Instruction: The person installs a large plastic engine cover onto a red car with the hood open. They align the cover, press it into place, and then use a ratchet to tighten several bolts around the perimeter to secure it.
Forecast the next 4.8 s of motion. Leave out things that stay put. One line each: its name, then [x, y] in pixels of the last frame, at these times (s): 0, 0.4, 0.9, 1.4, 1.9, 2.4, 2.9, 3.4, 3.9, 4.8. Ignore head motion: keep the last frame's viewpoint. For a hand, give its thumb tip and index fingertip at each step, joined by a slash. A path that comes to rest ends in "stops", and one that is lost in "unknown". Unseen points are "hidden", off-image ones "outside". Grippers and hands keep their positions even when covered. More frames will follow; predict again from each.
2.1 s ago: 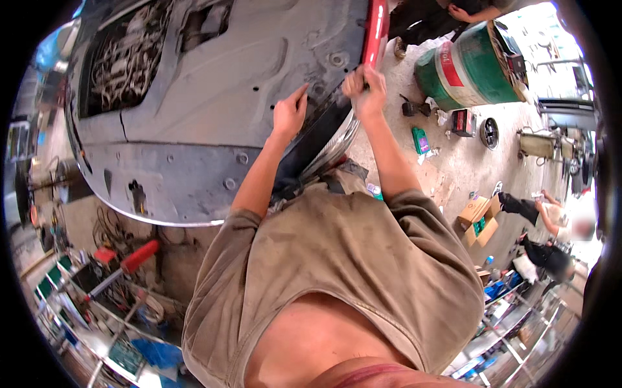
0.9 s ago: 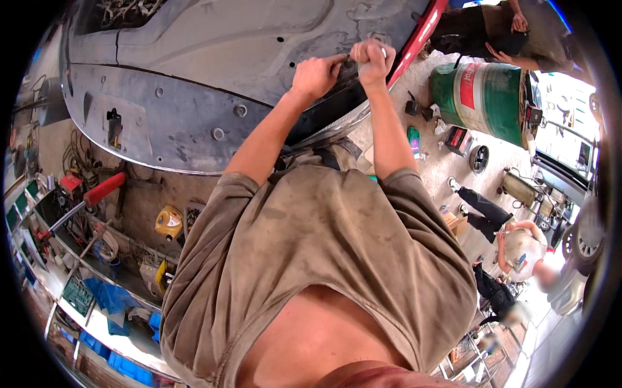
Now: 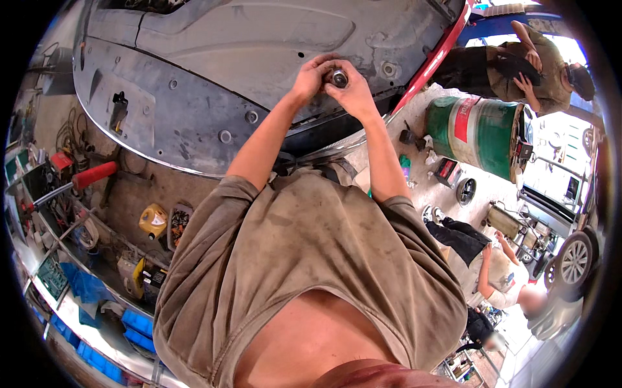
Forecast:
metal ratchet tool with dark shaft: [337, 78] [330, 74] [334, 71] [337, 72] [359, 94] [381, 124] [435, 109] [445, 120] [470, 72] [469, 80]
left hand: [329, 61]/[337, 57] [315, 57]/[329, 52] [317, 60]/[332, 55] [320, 72]/[337, 63] [326, 80]/[333, 82] [366, 120]/[366, 113] [425, 57]/[420, 52] [430, 23]/[427, 21] [432, 24]/[429, 23] [429, 24]/[429, 26]
right hand: [326, 83]/[331, 68] [320, 78]/[325, 67] [321, 71]/[326, 67] [328, 68]/[333, 67] [345, 88]/[353, 89] [375, 119]/[373, 117] [428, 101]/[427, 95] [441, 112]/[437, 109] [464, 62]/[461, 58] [465, 69]/[462, 66]

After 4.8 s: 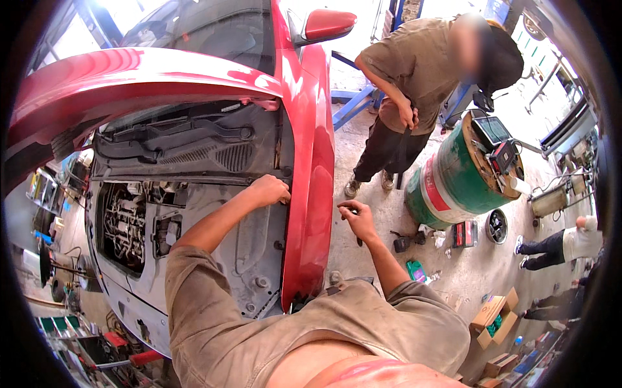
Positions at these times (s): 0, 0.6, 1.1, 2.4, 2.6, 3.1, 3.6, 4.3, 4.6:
metal ratchet tool with dark shaft: [355, 213] [340, 211] [299, 190] [291, 228] [292, 231] [286, 231] [299, 228] [345, 237] [341, 236]
left hand: [282, 200]/[285, 199] [287, 194]/[288, 192] [286, 192]/[281, 188] [271, 223]/[271, 209] [274, 227]/[271, 211] [271, 230]/[268, 215] [286, 227]/[289, 227] [285, 197]/[284, 194] [286, 198]/[285, 195]
right hand: [341, 208]/[339, 207] [325, 208]/[324, 205] [293, 194]/[290, 189] [284, 235]/[282, 228] [283, 238]/[282, 231] [278, 237]/[279, 230] [292, 233]/[294, 226] [331, 238]/[333, 235] [329, 237]/[331, 233]

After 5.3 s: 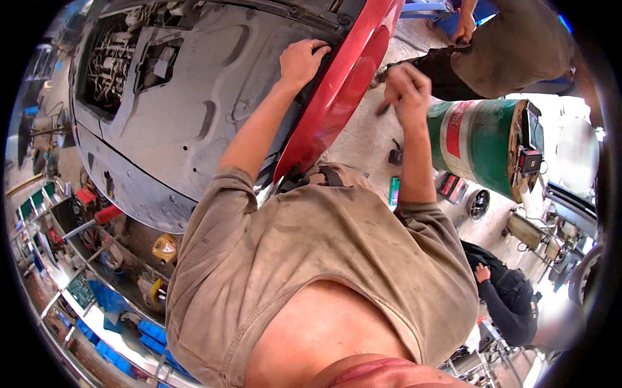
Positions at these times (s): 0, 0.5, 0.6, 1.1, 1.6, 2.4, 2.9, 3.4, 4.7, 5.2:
metal ratchet tool with dark shaft: [389, 101] [320, 37] [321, 38] [327, 29] [331, 33] [326, 38] [329, 35] [368, 54] [290, 229] [286, 234]
left hand: [327, 49]/[323, 44] [329, 56]/[319, 47] [329, 54]/[320, 47] [330, 56]/[321, 47] [328, 56]/[320, 45] [330, 57]/[323, 45] [329, 56]/[321, 45] [286, 57]/[293, 45] [268, 224]/[279, 195] [216, 219]/[225, 216]
right hand: [390, 72]/[385, 83] [302, 4]/[316, 19] [304, 6]/[315, 19] [326, 6]/[331, 22] [328, 14]/[339, 28] [325, 19]/[332, 31] [330, 14]/[340, 27] [339, 49]/[344, 53] [278, 228]/[278, 222] [278, 221]/[278, 229]

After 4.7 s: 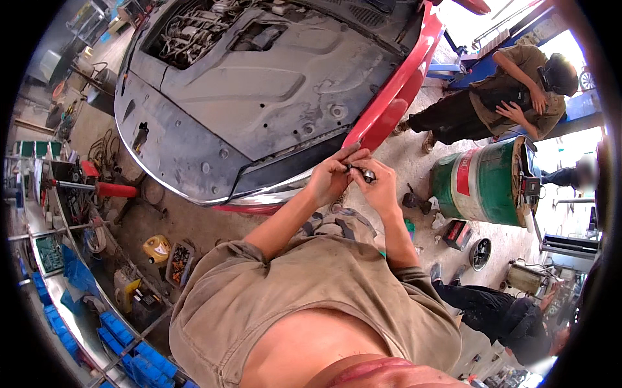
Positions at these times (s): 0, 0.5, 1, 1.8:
metal ratchet tool with dark shaft: [364, 174] [356, 184] [347, 118] [324, 117]
left hand: [343, 168]/[358, 145] [278, 170]/[287, 169] [227, 111]/[234, 101] [257, 1]/outside
right hand: [355, 170]/[357, 163] [352, 168]/[347, 181] [333, 112]/[338, 112] [318, 113]/[326, 114]

